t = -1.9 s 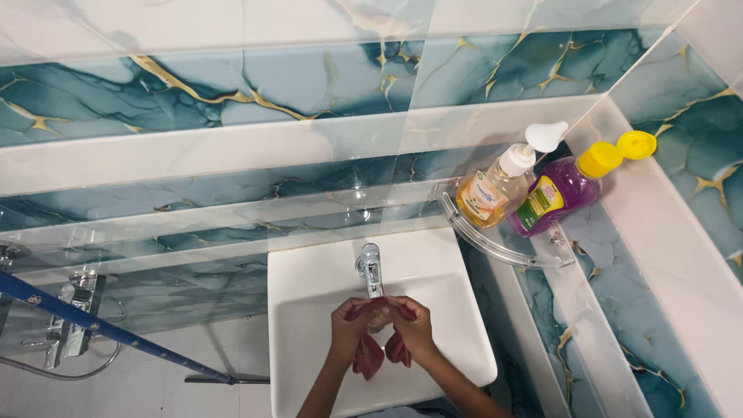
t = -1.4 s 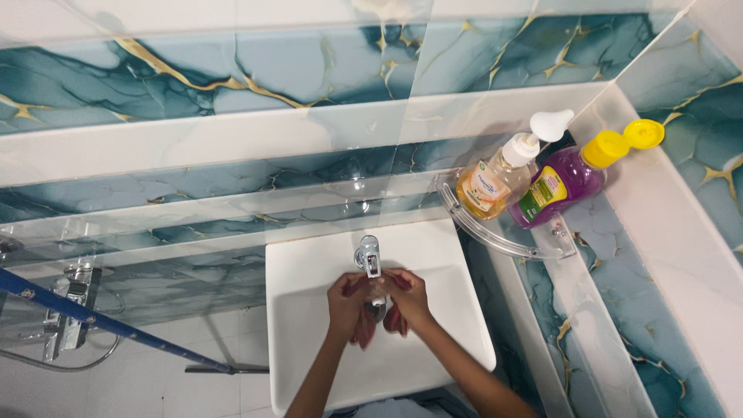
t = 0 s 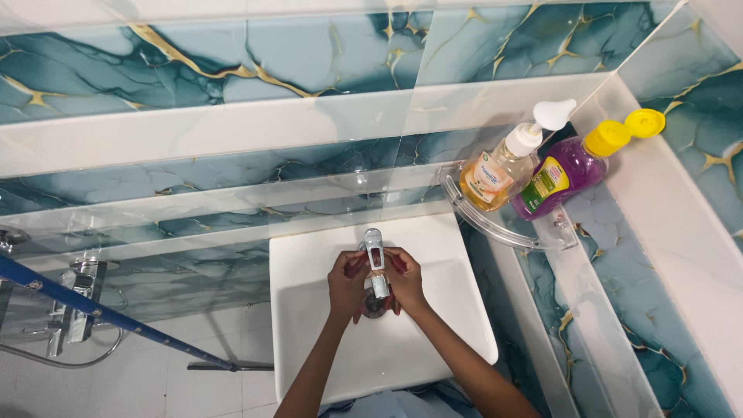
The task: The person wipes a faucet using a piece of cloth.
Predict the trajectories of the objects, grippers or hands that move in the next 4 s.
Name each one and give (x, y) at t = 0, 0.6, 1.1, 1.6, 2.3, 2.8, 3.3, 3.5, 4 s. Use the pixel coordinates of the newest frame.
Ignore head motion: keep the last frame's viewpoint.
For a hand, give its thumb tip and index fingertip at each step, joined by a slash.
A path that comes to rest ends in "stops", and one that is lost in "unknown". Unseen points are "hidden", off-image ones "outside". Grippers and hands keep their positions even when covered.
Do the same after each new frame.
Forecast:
red patterned cloth: (367, 265) (380, 284) (377, 279) (371, 273) (377, 298) (358, 234) (355, 270) (389, 275) (389, 252)
left hand: (368, 267)/(363, 258) (375, 288)/(369, 279) (370, 286)/(366, 279) (374, 276)/(370, 272) (380, 301)/(374, 296) (345, 249)/(340, 228) (354, 328)/(353, 314) (351, 273)/(349, 256) (356, 309)/(344, 275)
right hand: (382, 262)/(380, 257) (385, 287)/(383, 275) (382, 282)/(380, 273) (384, 271)/(383, 266) (392, 308)/(388, 298) (386, 248)/(386, 233) (389, 255)/(378, 241) (416, 326)/(408, 309) (401, 282)/(393, 260)

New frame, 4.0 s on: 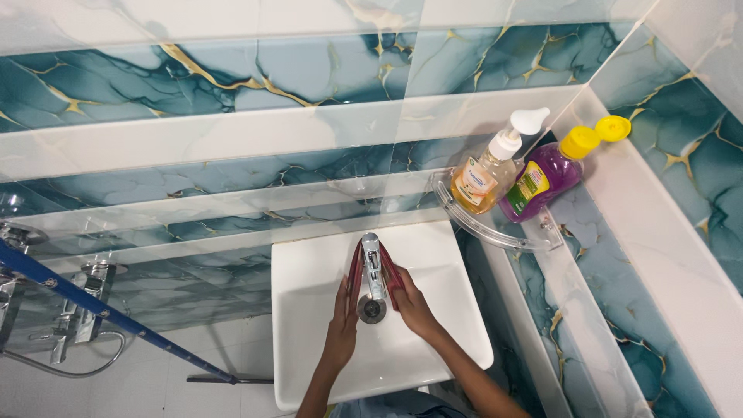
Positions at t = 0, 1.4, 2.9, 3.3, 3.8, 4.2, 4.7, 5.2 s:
red patterned cloth: (385, 259) (388, 266) (383, 268) (352, 273) (394, 278) (358, 260) (358, 273) (379, 280)
left hand: (352, 315)/(342, 281) (350, 301)/(349, 279) (350, 295)/(349, 272) (340, 336)/(342, 315) (358, 282)/(361, 266) (341, 313)/(342, 296) (347, 349)/(350, 330) (345, 301)/(350, 284)
right hand: (397, 288)/(390, 266) (403, 302)/(397, 282) (407, 318)/(400, 299) (389, 270)/(381, 258) (417, 327)/(409, 313) (398, 288)/(392, 274) (390, 257)/(381, 244) (397, 325)/(389, 305)

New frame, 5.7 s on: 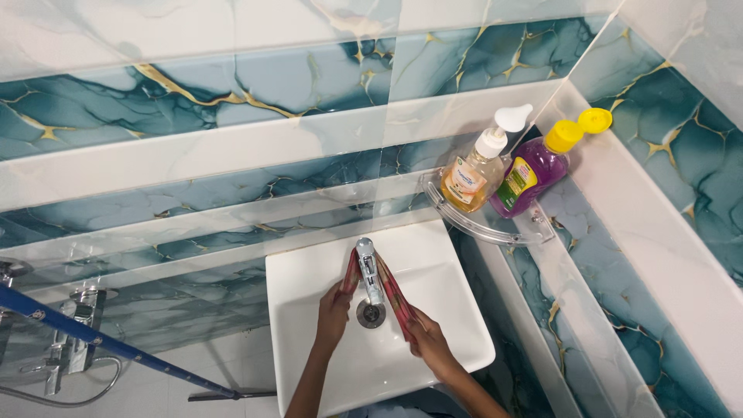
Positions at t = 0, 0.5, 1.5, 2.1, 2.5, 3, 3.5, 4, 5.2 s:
red patterned cloth: (385, 278) (338, 296) (384, 280) (350, 264) (347, 267) (371, 292) (344, 268) (343, 287) (378, 281)
left hand: (346, 295)/(350, 283) (326, 373)/(330, 356) (348, 284)/(347, 268) (341, 320)/(342, 305) (348, 332)/(345, 312) (335, 293)/(333, 278) (332, 330)/(334, 317) (340, 370)/(338, 351) (338, 288)/(337, 271)
right hand: (409, 321)/(401, 306) (374, 273)/(365, 258) (411, 328)/(403, 314) (391, 297)/(384, 287) (389, 300)/(381, 289) (402, 344)/(394, 332) (388, 289)/(377, 283) (374, 264)/(364, 256) (413, 332)/(403, 319)

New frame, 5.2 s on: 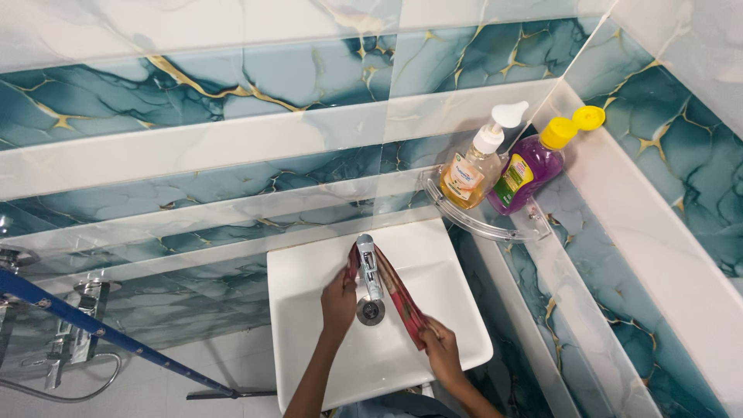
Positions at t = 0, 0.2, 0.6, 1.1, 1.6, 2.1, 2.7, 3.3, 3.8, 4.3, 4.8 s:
red patterned cloth: (390, 279) (355, 278) (394, 282) (357, 270) (362, 276) (389, 275) (397, 268) (384, 261) (367, 279) (388, 279) (392, 248)
left hand: (350, 283)/(350, 267) (346, 359)/(345, 337) (354, 279)/(354, 263) (343, 342)/(341, 322) (355, 342)/(356, 327) (349, 267)/(352, 257) (360, 282)/(362, 268) (345, 310)/(346, 299) (366, 349)/(372, 333) (347, 281)/(350, 272) (358, 284)/(358, 269)
right hand: (422, 331)/(413, 317) (394, 265)/(385, 254) (424, 345)/(415, 331) (394, 275)/(384, 271) (397, 282)/(390, 278) (413, 333)/(403, 327) (422, 330)/(413, 322) (402, 302)/(392, 300) (395, 270)/(391, 272) (413, 326)/(409, 329) (418, 318)/(413, 320)

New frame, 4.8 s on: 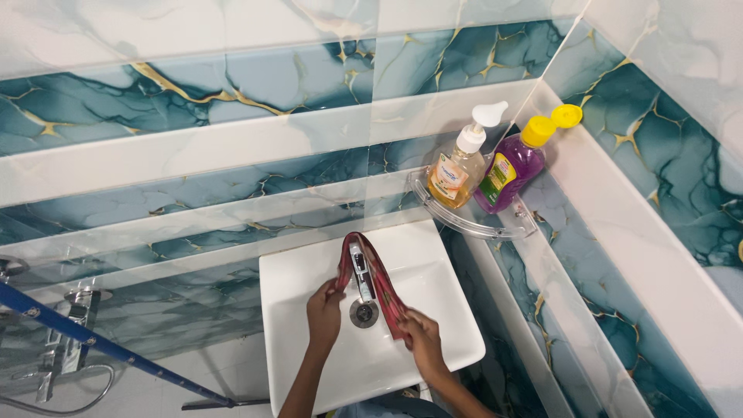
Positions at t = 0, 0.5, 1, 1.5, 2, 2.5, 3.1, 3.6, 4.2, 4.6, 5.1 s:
red patterned cloth: (373, 255) (341, 272) (374, 252) (363, 270) (342, 284) (374, 271) (376, 284) (369, 274) (342, 280) (372, 265) (372, 287)
left hand: (341, 293)/(340, 279) (336, 364)/(335, 346) (350, 309)/(349, 290) (334, 305)/(331, 289) (344, 379)/(341, 357) (349, 317)/(348, 306) (340, 282)/(344, 277) (335, 311)/(336, 302) (331, 356)/(332, 340) (345, 326)/(345, 314) (335, 290)/(335, 279)
right hand: (402, 323)/(398, 325) (375, 257)/(369, 255) (398, 317)/(393, 317) (394, 339)/(386, 342) (374, 264)/(369, 269) (399, 309)/(395, 316) (403, 337)/(395, 339) (391, 325)/(381, 317) (378, 277)/(371, 273) (395, 306)/(387, 299) (401, 342)/(391, 334)

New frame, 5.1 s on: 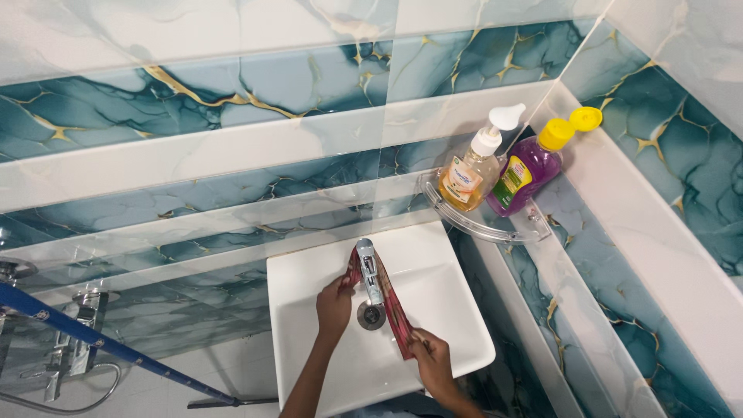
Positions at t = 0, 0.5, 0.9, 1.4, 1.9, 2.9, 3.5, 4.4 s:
red patterned cloth: (387, 288) (356, 279) (384, 273) (384, 290) (352, 286) (392, 284) (385, 267) (387, 278)
left hand: (349, 289)/(350, 278) (339, 356)/(341, 341) (353, 308)/(357, 307) (342, 285)/(344, 283) (344, 367)/(345, 352) (359, 289)/(359, 278) (350, 300)/(350, 288) (348, 285)/(350, 276)
right hand: (414, 344)/(404, 335) (393, 269)/(386, 273) (404, 318)/(396, 313) (411, 345)/(400, 341) (387, 269)/(380, 271) (424, 344)/(414, 342) (412, 323)/(404, 317) (423, 340)/(415, 334)

